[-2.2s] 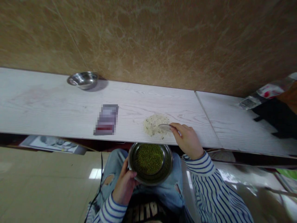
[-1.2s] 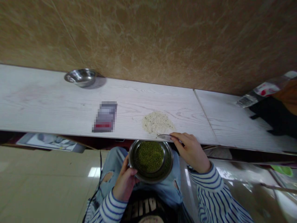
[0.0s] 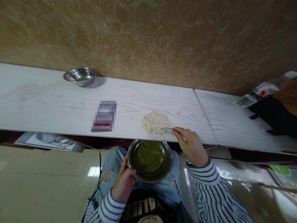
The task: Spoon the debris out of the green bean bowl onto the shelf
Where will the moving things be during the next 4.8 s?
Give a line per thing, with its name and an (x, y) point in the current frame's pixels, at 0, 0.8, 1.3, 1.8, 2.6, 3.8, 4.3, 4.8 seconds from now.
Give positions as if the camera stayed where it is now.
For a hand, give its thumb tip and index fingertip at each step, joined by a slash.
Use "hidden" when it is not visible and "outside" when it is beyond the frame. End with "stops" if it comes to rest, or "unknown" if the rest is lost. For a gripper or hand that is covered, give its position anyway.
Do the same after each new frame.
small clear plastic scraper spoon: (169, 131) (174, 136) (175, 136) (171, 138) (171, 136) (170, 138) (172, 134) (172, 134)
right hand: (175, 133)/(171, 129) (181, 138)/(177, 134) (182, 139)/(178, 135) (179, 140)/(175, 136) (178, 138)/(174, 134) (178, 139)/(174, 136) (179, 137)/(175, 133) (178, 136)/(174, 132)

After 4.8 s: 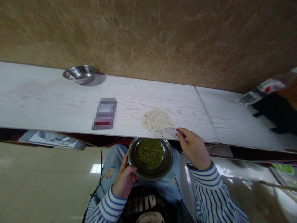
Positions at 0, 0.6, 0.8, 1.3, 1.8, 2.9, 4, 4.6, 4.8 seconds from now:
small clear plastic scraper spoon: (172, 132) (170, 134) (170, 135) (169, 136) (167, 135) (163, 135) (167, 133) (167, 132) (164, 132)
right hand: (179, 134)/(175, 130) (179, 135)/(174, 132) (177, 135)/(173, 132) (177, 137)/(173, 133) (173, 136)/(170, 133) (169, 138)/(166, 133) (174, 134)/(170, 130) (174, 133)/(170, 130) (172, 134)/(168, 130)

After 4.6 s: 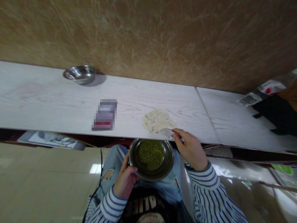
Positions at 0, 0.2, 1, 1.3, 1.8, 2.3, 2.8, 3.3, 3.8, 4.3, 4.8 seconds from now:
small clear plastic scraper spoon: (168, 133) (165, 133) (163, 131) (164, 134) (161, 134) (159, 134) (160, 132) (164, 129) (161, 132) (159, 133) (159, 130)
right hand: (175, 135)/(171, 130) (173, 135)/(168, 131) (170, 133)/(166, 129) (170, 135)/(166, 131) (168, 134)/(164, 131) (166, 134)/(162, 131) (168, 132)/(163, 129) (171, 130)/(167, 126) (168, 132)/(164, 129) (165, 134)/(161, 130) (165, 132)/(161, 128)

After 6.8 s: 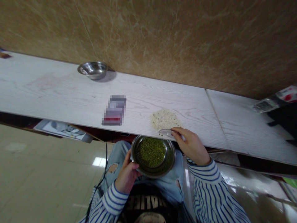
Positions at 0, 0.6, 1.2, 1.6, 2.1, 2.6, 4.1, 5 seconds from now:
small clear plastic scraper spoon: (167, 133) (167, 135) (168, 123) (160, 127) (169, 120) (161, 120) (169, 127) (163, 132)
right hand: (174, 133)/(170, 129) (174, 137)/(169, 132) (174, 126)/(172, 121) (166, 129)/(162, 125) (175, 122)/(172, 118) (165, 121)/(162, 117) (176, 126)/(172, 123) (170, 132)/(166, 129)

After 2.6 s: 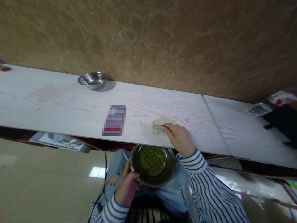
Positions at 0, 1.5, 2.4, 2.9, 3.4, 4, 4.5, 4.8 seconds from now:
steel bowl of green mung beans: (153, 165) (154, 165) (154, 165) (154, 166) (146, 163) (147, 165) stops
small clear plastic scraper spoon: (161, 128) (169, 134) (164, 140) (165, 142) (167, 134) (160, 136) (162, 135) (163, 138)
left hand: (139, 173)/(134, 156) (139, 174)/(134, 157) (140, 174)/(135, 157) (139, 175)/(135, 157) (131, 172)/(127, 155) (132, 174)/(128, 156) stops
right hand: (166, 129)/(162, 125) (176, 134)/(172, 131) (171, 140)/(167, 137) (171, 141)/(167, 139) (174, 136)/(170, 132) (167, 136)/(163, 133) (169, 137)/(165, 133) (171, 138)/(166, 135)

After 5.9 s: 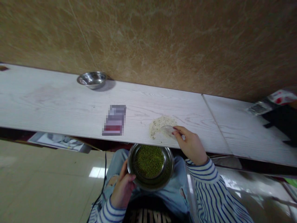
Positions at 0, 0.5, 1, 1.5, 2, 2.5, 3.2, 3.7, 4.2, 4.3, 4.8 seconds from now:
small clear plastic scraper spoon: (169, 130) (165, 132) (166, 137) (159, 138) (163, 132) (164, 136) (168, 139) (170, 142) (166, 142) (165, 141) (168, 141)
right hand: (176, 132)/(172, 128) (172, 133)/(167, 130) (172, 138)/(168, 134) (165, 137)/(160, 134) (170, 133)/(166, 129) (171, 136)/(166, 132) (175, 139)/(171, 136) (178, 142)/(173, 138) (173, 142)/(168, 138) (172, 141)/(167, 138) (175, 140)/(170, 137)

